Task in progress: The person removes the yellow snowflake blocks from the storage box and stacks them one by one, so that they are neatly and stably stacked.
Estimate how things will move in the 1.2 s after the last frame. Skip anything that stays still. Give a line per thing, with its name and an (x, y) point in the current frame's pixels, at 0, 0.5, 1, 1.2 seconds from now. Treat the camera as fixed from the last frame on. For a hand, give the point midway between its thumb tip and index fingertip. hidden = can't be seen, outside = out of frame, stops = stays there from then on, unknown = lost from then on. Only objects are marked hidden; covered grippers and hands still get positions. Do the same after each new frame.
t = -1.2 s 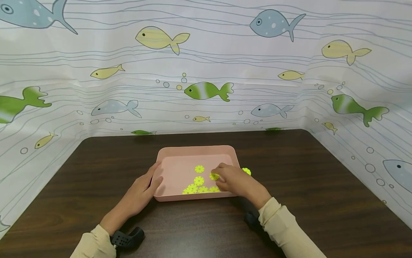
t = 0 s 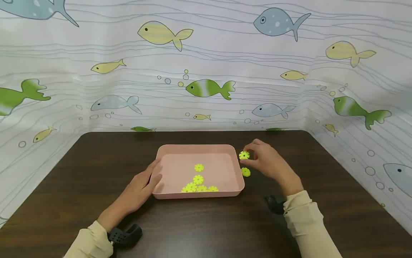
yellow snowflake block: (244, 156) (247, 169) (243, 166) (242, 167)
left hand: (156, 168) (156, 168) (157, 160) (156, 161)
right hand: (238, 161) (244, 172) (239, 169) (238, 166)

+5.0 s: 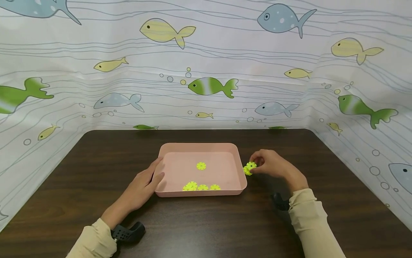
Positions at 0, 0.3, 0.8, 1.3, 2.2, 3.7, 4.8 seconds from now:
yellow snowflake block: (201, 166) (201, 166) (201, 166) (201, 166) (201, 166) (253, 155) (247, 167)
right hand: (248, 169) (246, 171) (245, 172) (244, 168) (196, 173) (248, 159) (243, 169)

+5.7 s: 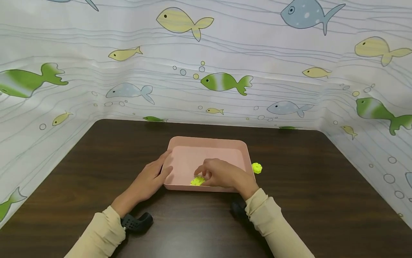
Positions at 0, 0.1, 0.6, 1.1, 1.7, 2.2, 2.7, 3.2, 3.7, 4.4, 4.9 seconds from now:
yellow snowflake block: (199, 181) (199, 181) (203, 176) (205, 174) (238, 149) (261, 161) (258, 165) stops
right hand: (195, 184) (195, 184) (197, 182) (198, 178) (234, 154) (257, 164) (254, 168) (254, 169) (235, 158) (193, 184) (193, 186)

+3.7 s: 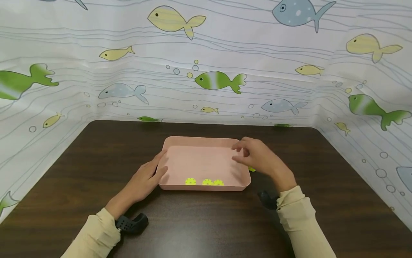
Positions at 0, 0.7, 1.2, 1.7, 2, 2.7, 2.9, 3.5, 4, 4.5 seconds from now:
yellow snowflake block: (191, 182) (190, 181) (192, 182) (194, 180) (221, 152) (254, 163) stops
right hand: (230, 157) (188, 184) (188, 186) (190, 184) (218, 159) (250, 164) (250, 165) (248, 158) (204, 182) (202, 189)

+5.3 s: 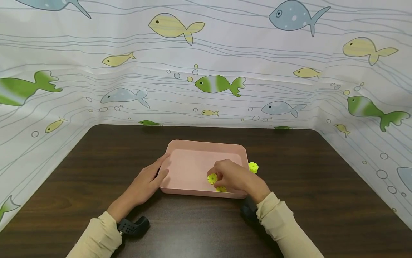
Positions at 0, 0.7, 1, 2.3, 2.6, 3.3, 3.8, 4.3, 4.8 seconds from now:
yellow snowflake block: (212, 178) (260, 155) (255, 163) hidden (254, 165) stops
yellow snowflake block: (221, 189) (221, 189) (221, 189) (221, 189) (221, 189) (219, 186) (222, 183) (224, 182) (225, 177)
right hand: (206, 184) (253, 159) (251, 166) (226, 170) (213, 189) (215, 190) (218, 188) (220, 187) (222, 185)

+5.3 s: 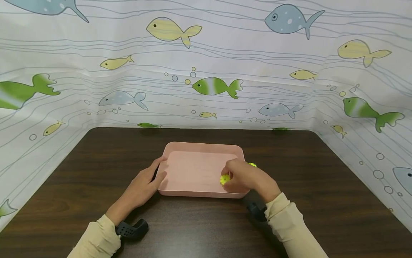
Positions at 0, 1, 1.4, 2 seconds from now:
yellow snowflake block: (225, 179) (252, 167) stops
right hand: (223, 183) (248, 170) (247, 168) (242, 169)

